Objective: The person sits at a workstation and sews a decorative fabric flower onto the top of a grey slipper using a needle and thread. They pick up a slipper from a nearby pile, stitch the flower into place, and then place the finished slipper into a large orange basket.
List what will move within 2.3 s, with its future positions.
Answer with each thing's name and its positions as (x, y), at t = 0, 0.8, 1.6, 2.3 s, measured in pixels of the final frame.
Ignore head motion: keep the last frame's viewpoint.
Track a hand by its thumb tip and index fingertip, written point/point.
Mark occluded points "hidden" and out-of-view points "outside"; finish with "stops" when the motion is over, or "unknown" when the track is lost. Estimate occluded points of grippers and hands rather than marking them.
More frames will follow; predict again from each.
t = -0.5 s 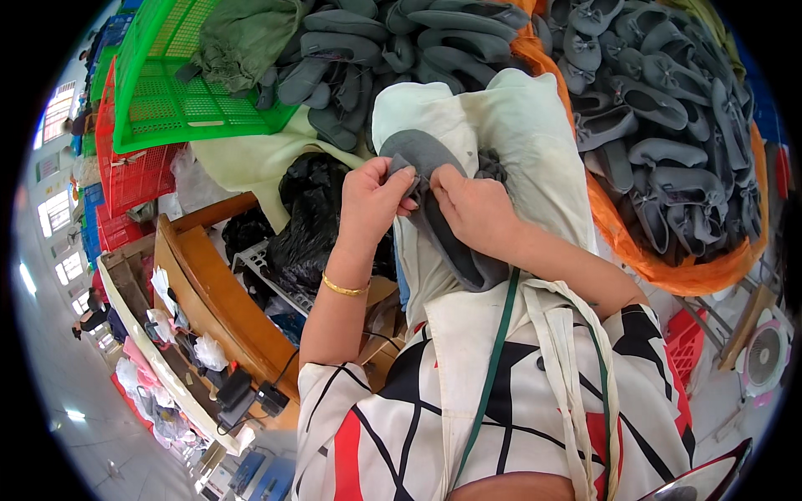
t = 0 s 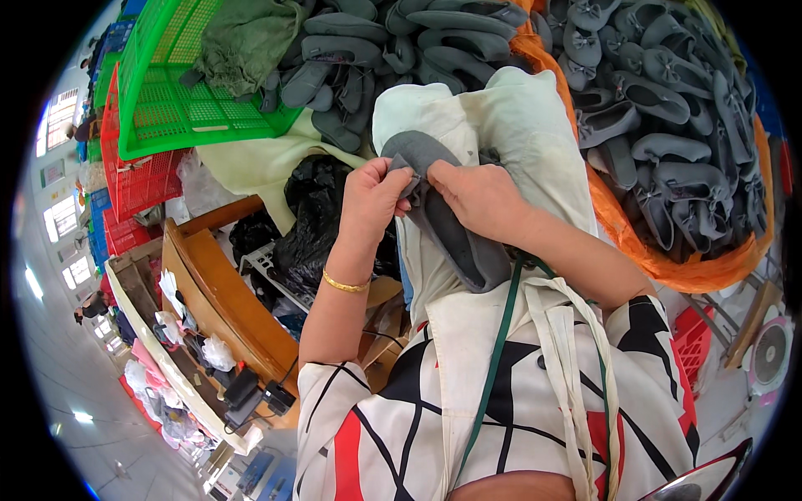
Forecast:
right hand: (441, 187)/(443, 181) (441, 184)/(438, 178) (424, 168)/(428, 164) (432, 113)/(427, 127)

